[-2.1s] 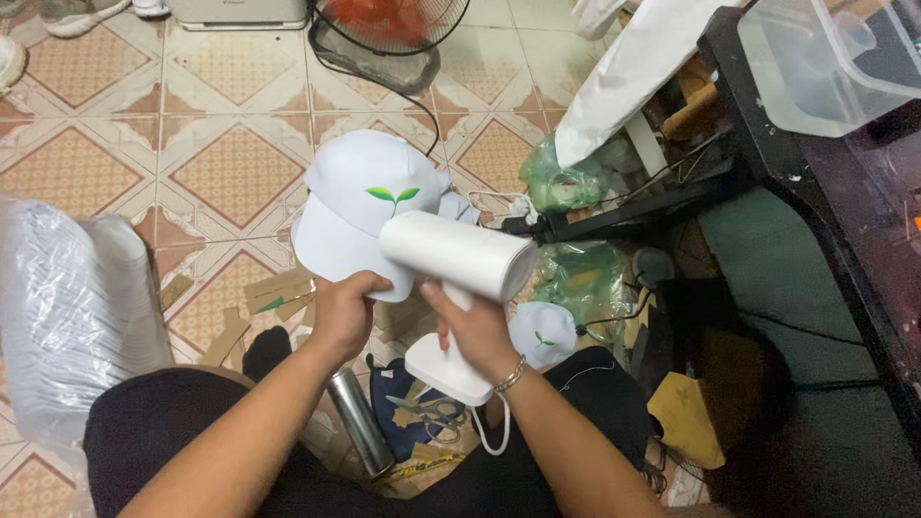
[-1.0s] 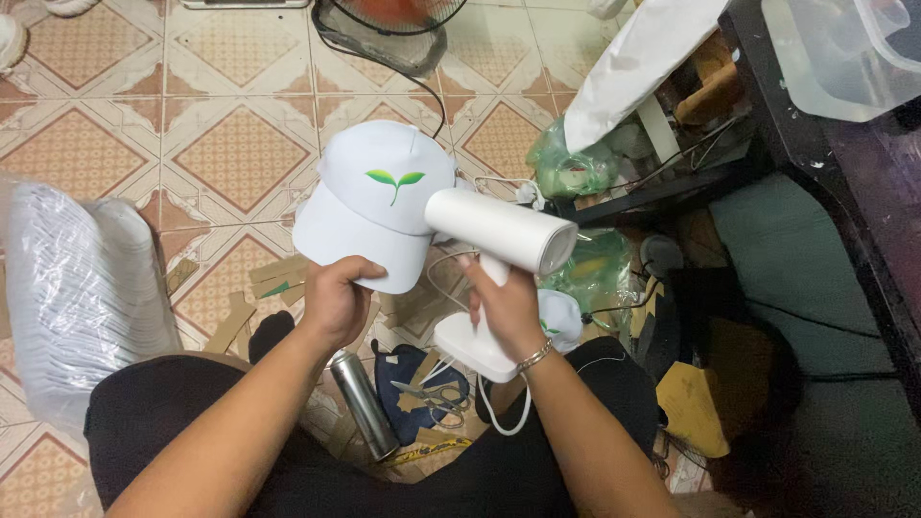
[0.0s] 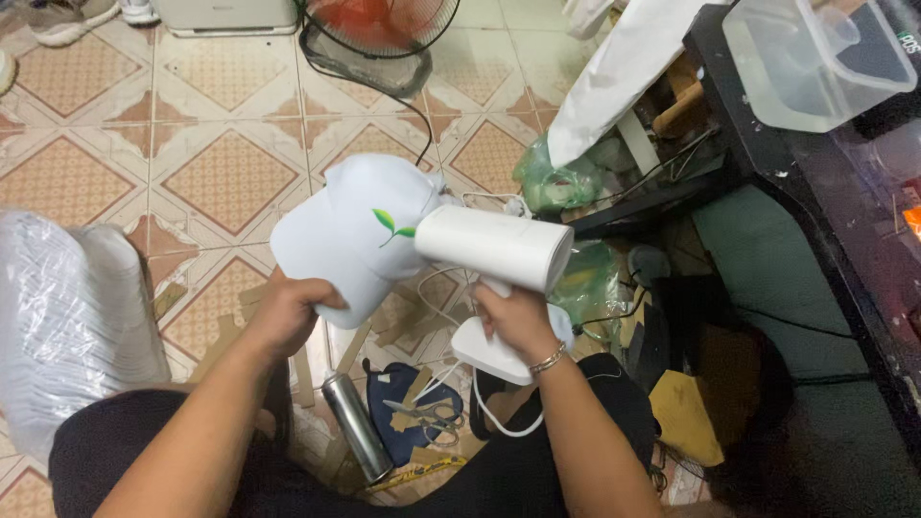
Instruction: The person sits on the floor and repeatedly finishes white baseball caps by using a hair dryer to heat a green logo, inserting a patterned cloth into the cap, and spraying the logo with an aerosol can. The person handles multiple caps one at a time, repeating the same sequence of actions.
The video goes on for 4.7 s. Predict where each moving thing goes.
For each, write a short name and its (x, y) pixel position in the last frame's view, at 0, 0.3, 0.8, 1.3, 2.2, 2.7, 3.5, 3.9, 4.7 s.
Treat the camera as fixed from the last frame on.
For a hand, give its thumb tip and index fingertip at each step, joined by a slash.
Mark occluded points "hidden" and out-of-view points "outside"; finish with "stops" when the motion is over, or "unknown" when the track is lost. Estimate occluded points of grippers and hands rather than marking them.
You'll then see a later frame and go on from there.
white baseball cap with green sprout logo: (360, 233) (359, 238) (356, 236) (378, 240) (369, 236) (364, 232) (352, 243) (345, 223) (346, 225)
white handheld dryer / steamer: (494, 273) (497, 277) (499, 263) (486, 267) (485, 265) (479, 266) (469, 254) (509, 251) (510, 245)
green and brown watermelon-patterned plush cloth: hidden hidden hidden (346, 207) (340, 200) (333, 195) (320, 213) hidden hidden
left hand: (337, 296)/(344, 265) (328, 302)/(339, 272) (332, 298)/(337, 266) (369, 302)/(371, 277) (355, 310)/(356, 295) (351, 310)/(350, 299) (345, 298)/(343, 274) (282, 270)/(311, 233) (279, 273)/(314, 238)
right hand: (475, 284)/(478, 291) (480, 288)/(480, 283) (478, 280)/(476, 271) (469, 285)/(467, 275) (469, 283)/(469, 282) (473, 284)/(462, 272) (459, 271)/(467, 242) (482, 275)/(482, 267) (483, 265)/(484, 269)

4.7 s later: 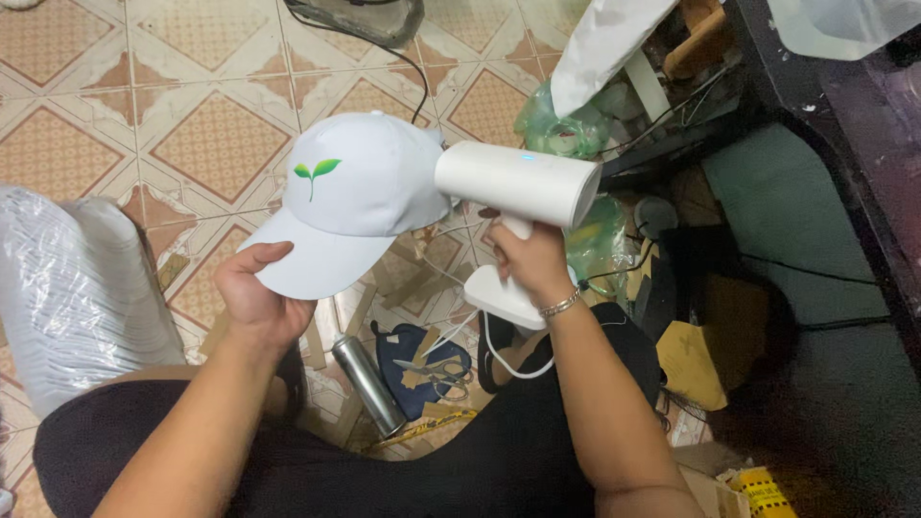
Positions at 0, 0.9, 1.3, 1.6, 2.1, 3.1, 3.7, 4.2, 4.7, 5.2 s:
white baseball cap with green sprout logo: (345, 194) (346, 202) (342, 198) (339, 197) (335, 195) (345, 180) (391, 200) (387, 219) (374, 232) (358, 215)
white handheld dryer / steamer: (517, 210) (515, 208) (515, 211) (492, 232) (491, 226) (562, 194) (518, 215) (504, 240) (558, 232) (550, 220)
green and brown watermelon-patterned plush cloth: hidden hidden hidden hidden hidden hidden (370, 157) (376, 164) (374, 168) (451, 152)
left hand: (278, 246)/(313, 210) (275, 248)/(314, 212) (272, 252)/(309, 210) (270, 252)/(307, 210) (271, 251)/(306, 209) (302, 258)/(291, 216) (335, 276)/(338, 261) (337, 284)/(341, 267) (301, 283)/(306, 230) (285, 268)/(292, 217)
right hand: (489, 232)/(491, 236) (495, 230)/(487, 224) (491, 238)/(491, 238) (475, 257)/(479, 253) (473, 247)/(483, 270) (530, 209)/(536, 212) (497, 242)/(499, 240) (491, 260)/(495, 253) (540, 262)/(539, 242) (528, 257)/(527, 252)

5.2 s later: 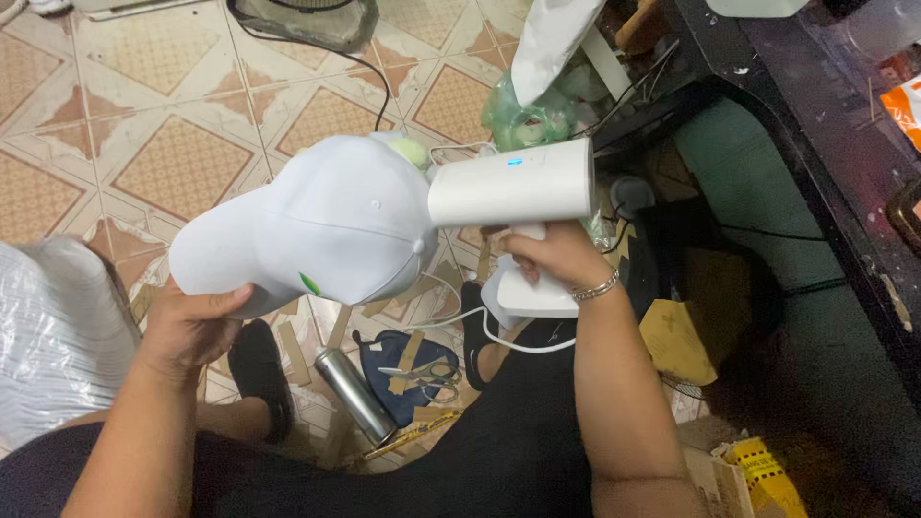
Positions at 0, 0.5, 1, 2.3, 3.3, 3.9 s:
white baseball cap with green sprout logo: (319, 226) (305, 208) (307, 206) (267, 231) (307, 218) (301, 228)
white handheld dryer / steamer: (518, 210) (514, 214) (498, 222) (434, 237) (449, 222) (424, 240)
green and brown watermelon-patterned plush cloth: (409, 151) (382, 119) hidden hidden (261, 184) (261, 201)
left hand: (248, 288)/(252, 235) (234, 279)/(248, 227) (251, 272)/(268, 229) (301, 292)/(280, 248) (301, 277)/(297, 250) (310, 288)/(303, 257)
right hand: (499, 250)/(499, 245) (494, 247)/(496, 240) (471, 246)/(465, 235) (404, 265)/(412, 266) (422, 254)/(417, 248) (406, 269)/(407, 236)

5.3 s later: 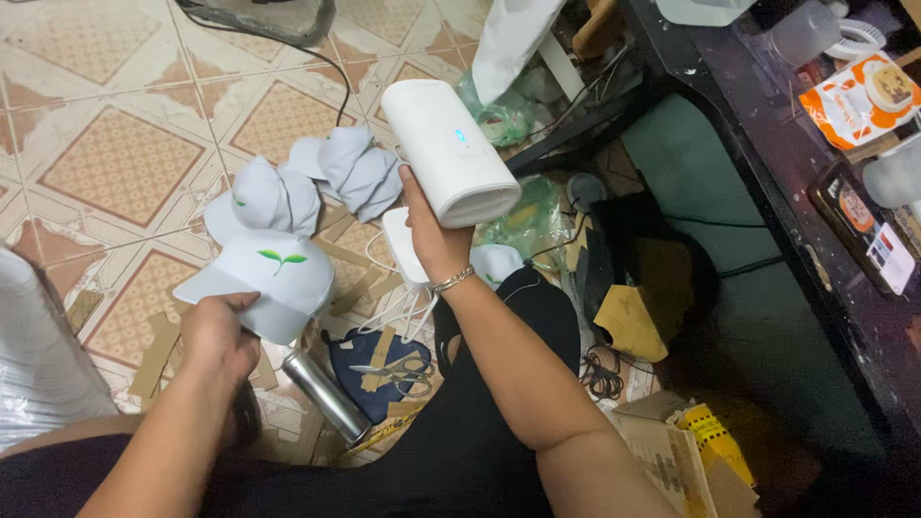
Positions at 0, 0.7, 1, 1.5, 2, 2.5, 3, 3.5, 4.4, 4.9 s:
white baseball cap with green sprout logo: (266, 281) (157, 254) (203, 263) (154, 214) (170, 380) outside outside outside (435, 387) (412, 329)
white handheld dryer / steamer: (443, 170) (368, 287) (362, 300) (335, 310) stops
green and brown watermelon-patterned plush cloth: hidden hidden hidden hidden hidden hidden outside outside outside (333, 425)
left hand: (252, 293)/(252, 275) (126, 301)/(119, 271) (171, 301)/(167, 277) (148, 292)/(139, 254) (169, 433)/(184, 370) outside outside outside outside (361, 352)/(369, 318)
right hand: (401, 177)/(406, 197) (386, 306)/(385, 284) (377, 319)/(377, 294) (445, 111)/(449, 123) (264, 430)/(202, 424) outside outside outside/(435, 502) (532, 390)/(520, 362) (456, 374)/(465, 364)

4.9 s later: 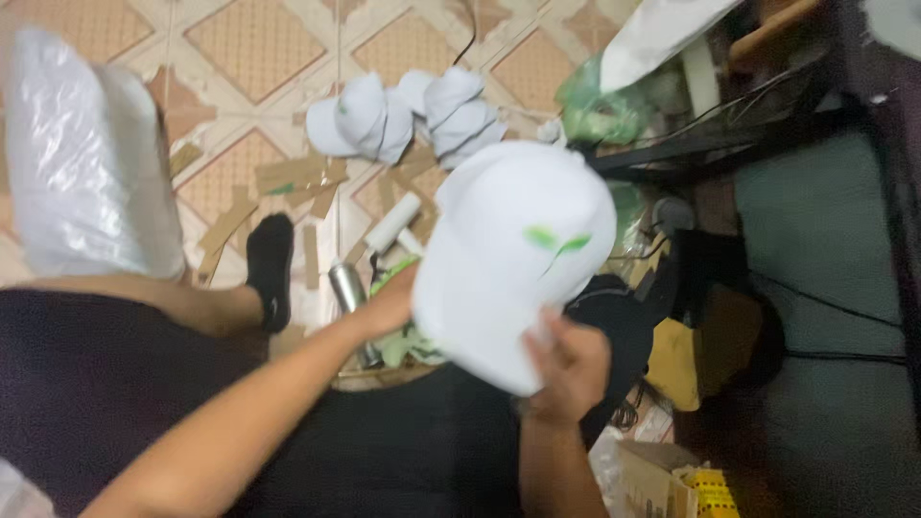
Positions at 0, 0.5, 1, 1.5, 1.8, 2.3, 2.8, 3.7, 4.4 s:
white baseball cap with green sprout logo: (515, 259) (365, 148) (233, 101) (237, 92) (318, 93) (372, 103) (362, 117) (388, 139) (374, 142)
green and brown watermelon-patterned plush cloth: (403, 324) (429, 333) stops
silver aerosol can: (353, 305) (353, 305) (382, 328) (401, 254) (531, 168) (591, 207) (550, 207) (513, 195) (482, 226)
left hand: (447, 274)/(456, 253) (302, 133)/(348, 107) (109, 97)/(187, 55) (73, 100)/(198, 24) (227, 67)/(276, 23) (337, 94)/(364, 54) (324, 153)/(356, 89) (353, 199)/(383, 140) (310, 134)/(352, 100)
right hand: (542, 314)/(552, 309) (451, 250)/(479, 216) (356, 315)/(384, 286) (405, 235)/(433, 201) (535, 151)/(580, 84) (643, 161)/(645, 102) (527, 164)/(572, 113) (466, 153)/(503, 112) (433, 177)/(472, 123)

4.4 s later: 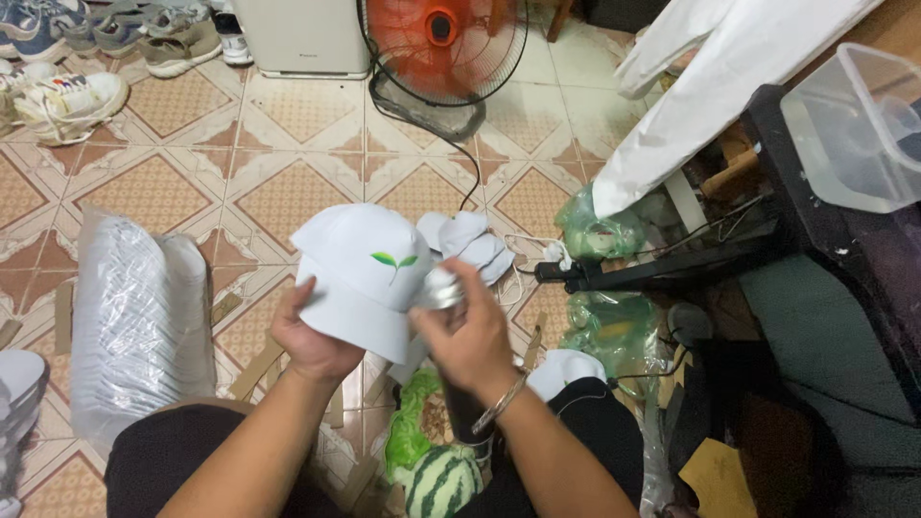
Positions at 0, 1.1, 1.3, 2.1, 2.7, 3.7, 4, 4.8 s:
white baseball cap with green sprout logo: (363, 276) (349, 264) (354, 277) (352, 276) (225, 260) (156, 297) (206, 229) (445, 513)
silver aerosol can: (458, 360) (480, 359) (496, 326) (418, 305) (400, 375) (385, 368) (378, 365) hidden
brown cardboard strip: hidden hidden hidden hidden hidden (393, 311) (431, 267) outside
left hand: (304, 279)/(344, 241) (213, 264)/(323, 218) (244, 258)/(327, 229) (293, 261)/(344, 234) (96, 313)/(177, 228) (220, 338)/(226, 348) (291, 280)/(242, 251) outside/(465, 493)
right hand: (416, 305)/(449, 255) (432, 305)/(459, 258) (443, 286)/(473, 241) (401, 300)/(417, 252) (412, 394)/(416, 354) (371, 317)/(386, 305) (414, 287)/(426, 268) outside

